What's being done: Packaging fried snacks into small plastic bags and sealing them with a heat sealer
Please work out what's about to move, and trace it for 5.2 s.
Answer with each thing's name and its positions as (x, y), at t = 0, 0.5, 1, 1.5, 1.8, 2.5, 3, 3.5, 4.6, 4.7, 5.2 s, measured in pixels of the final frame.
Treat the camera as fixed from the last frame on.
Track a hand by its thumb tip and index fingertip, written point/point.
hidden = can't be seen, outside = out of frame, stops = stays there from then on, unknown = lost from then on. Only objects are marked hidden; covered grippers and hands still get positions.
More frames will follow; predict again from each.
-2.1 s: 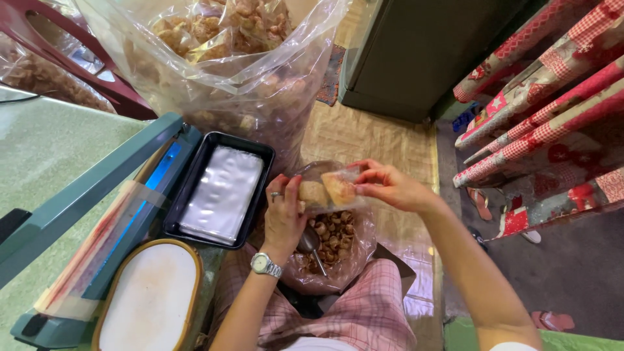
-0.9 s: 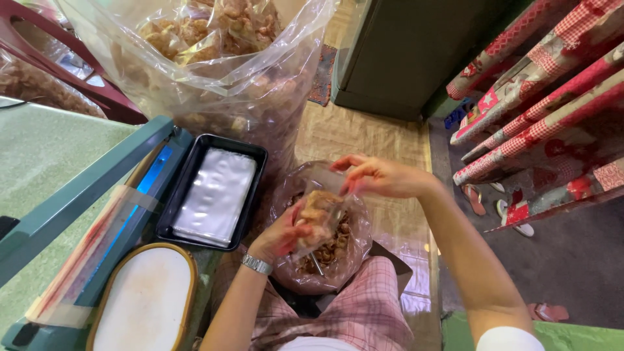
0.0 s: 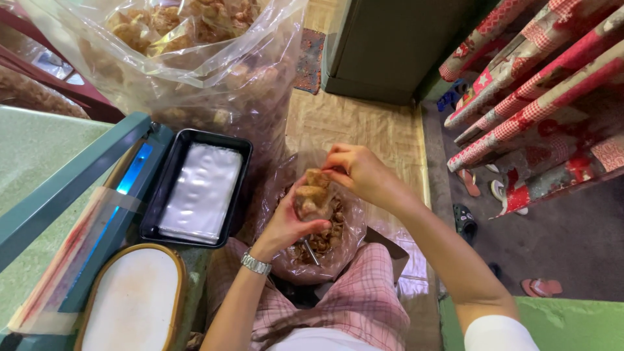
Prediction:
small clear plastic snack bag: (313, 193) (315, 195) (317, 194) (317, 196) (314, 197) (309, 192) (310, 195) (289, 189) (292, 192) (294, 194) (309, 198)
curled fried snack piece: hidden hidden hidden hidden hidden hidden hidden hidden (319, 191) (321, 177) (312, 181)
left hand: (329, 229)/(315, 180) (331, 240)/(304, 169) (337, 219)/(311, 182) (332, 216)/(313, 189) (332, 218)/(313, 182) (331, 223)/(291, 161) (331, 228)/(301, 169) (318, 217)/(273, 172) (308, 210)/(288, 184) (310, 213)/(290, 184) (319, 229)/(301, 186)
right hand: (324, 179)/(328, 179) (329, 173)/(331, 175) (330, 172)/(330, 174) (329, 168)/(330, 173) (329, 167)/(331, 175) (323, 180)/(332, 181) (318, 186)/(325, 188) (322, 156)/(320, 146) (322, 192)/(323, 187) (330, 182)/(330, 175) (337, 184)/(328, 179)

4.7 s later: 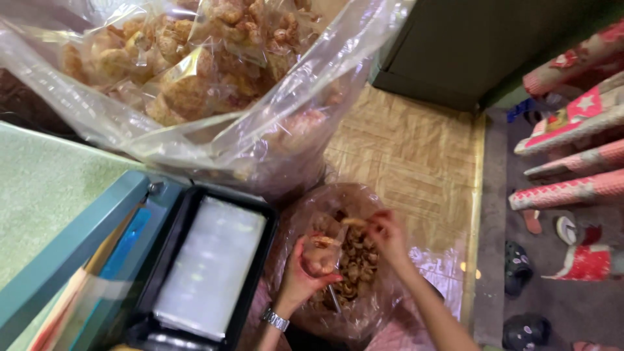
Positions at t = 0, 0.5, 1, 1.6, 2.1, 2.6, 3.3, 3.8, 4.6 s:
small clear plastic snack bag: (321, 253) (340, 286) (342, 334) outside outside outside outside outside outside
curled fried snack piece: (354, 222) (347, 276) hidden hidden hidden hidden hidden hidden hidden
left hand: (338, 282)/(317, 238) (348, 321)/(331, 263) outside/(339, 305) outside outside outside outside outside outside
right hand: (365, 231)/(366, 221) (381, 284)/(370, 279) (362, 341)/(374, 338) outside outside outside outside outside outside

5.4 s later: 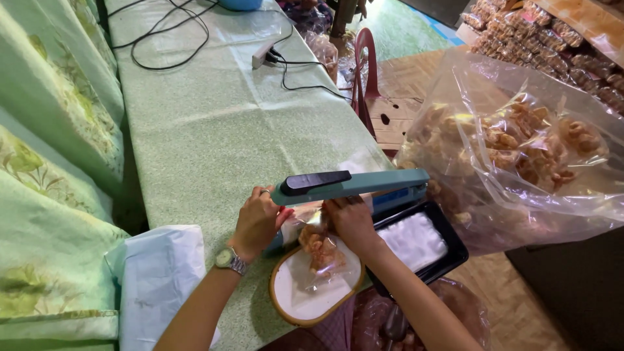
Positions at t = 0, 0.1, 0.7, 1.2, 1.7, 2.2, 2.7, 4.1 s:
small clear plastic snack bag: (321, 249) (320, 249) (329, 247) (329, 247) (329, 247) (329, 247) (323, 248) (344, 243)
teal heat sealer: (346, 195) (346, 195) (347, 202) (347, 205) (347, 204) (345, 208) (342, 210) (337, 194)
left hand: (291, 211)/(277, 210) (293, 213)/(282, 206) (288, 208)/(295, 214) (276, 205)/(285, 203) (283, 196)/(287, 199) (299, 180)/(292, 170) (297, 170)/(287, 179) (307, 222)/(292, 179)
right hand: (324, 209)/(325, 205) (327, 209)/(326, 203) (329, 143)/(321, 139) (272, 181)/(277, 161) (272, 181)/(277, 162) (319, 150)/(298, 140) (332, 228)/(331, 235) (341, 278)/(355, 224)

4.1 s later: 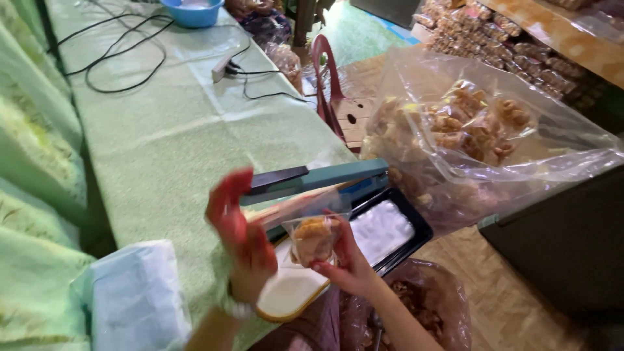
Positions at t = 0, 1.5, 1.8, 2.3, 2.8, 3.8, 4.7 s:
small clear plastic snack bag: hidden (364, 231) (363, 234) (410, 246) (394, 309) (372, 290) (378, 295)
metal scoop: (377, 324) (377, 324) (377, 324) (377, 324) (377, 324) (420, 313) (407, 329)
left hand: (270, 211)/(252, 174) (341, 242)/(340, 244) (344, 237)/(344, 236) (401, 251)/(402, 253) (394, 322)/(397, 319) (376, 304)/(383, 298) (380, 306)/(386, 302)
right hand: (315, 268)/(324, 216) (351, 258)/(357, 251) (366, 238)/(366, 237) (421, 250)/(417, 246) (400, 338)/(399, 332) (428, 340)/(428, 345) outside

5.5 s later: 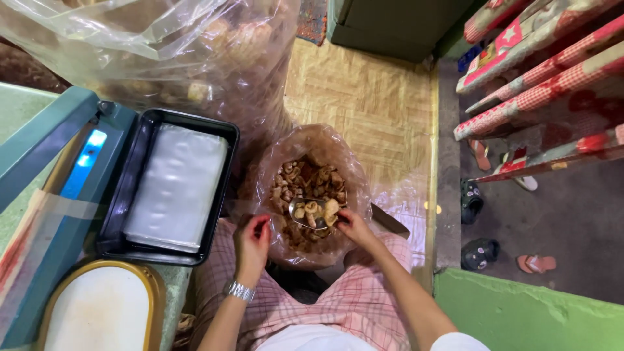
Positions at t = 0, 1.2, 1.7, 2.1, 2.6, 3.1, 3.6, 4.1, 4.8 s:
small clear plastic snack bag: (259, 220) (315, 203) (309, 197) (298, 206) (285, 211) (302, 234) (306, 234) (315, 240) (309, 242)
metal scoop: (312, 213) (332, 202) (338, 198) (344, 204) (309, 208) stops
left hand: (267, 224)/(270, 217) (308, 202)/(310, 198) (301, 200)/(304, 191) (289, 203)/(292, 196) (278, 205)/(280, 193) (299, 262)/(304, 219) (306, 282)/(307, 227) (305, 289)/(312, 238) (315, 283)/(318, 232)
right hand: (334, 227)/(334, 212) (362, 210)/(357, 207) (375, 220)/(374, 209) (367, 228)/(370, 220) (303, 235)/(317, 204) (313, 213)/(313, 217) (343, 213)/(332, 213) (336, 254)/(323, 230) (314, 253)/(314, 240)

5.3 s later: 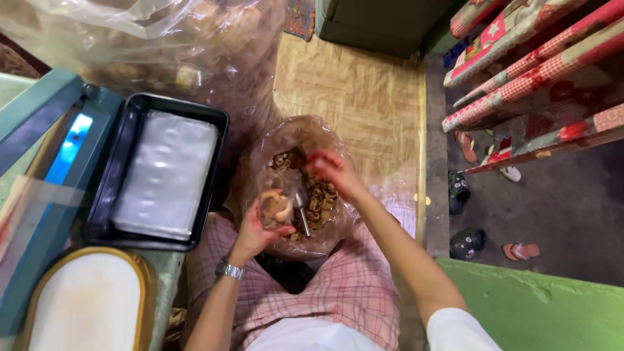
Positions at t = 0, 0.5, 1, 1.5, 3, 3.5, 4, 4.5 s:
small clear plastic snack bag: (277, 206) (266, 205) (270, 206) (274, 208) (266, 204) (221, 238) (230, 235) (93, 277)
left hand: (297, 235)/(281, 194) (289, 228)/(271, 205) (292, 231)/(273, 206) (293, 233)/(273, 207) (288, 239)/(268, 202) (255, 266)/(216, 213) (251, 257)/(212, 219) (145, 299)/(54, 262)
right hand: (321, 167)/(315, 155) (328, 210)/(328, 210) (339, 203)/(338, 206) (331, 201)/(334, 205) (300, 195)/(280, 147) (238, 219)/(222, 204) (250, 243)/(268, 225) (165, 250)/(102, 187)

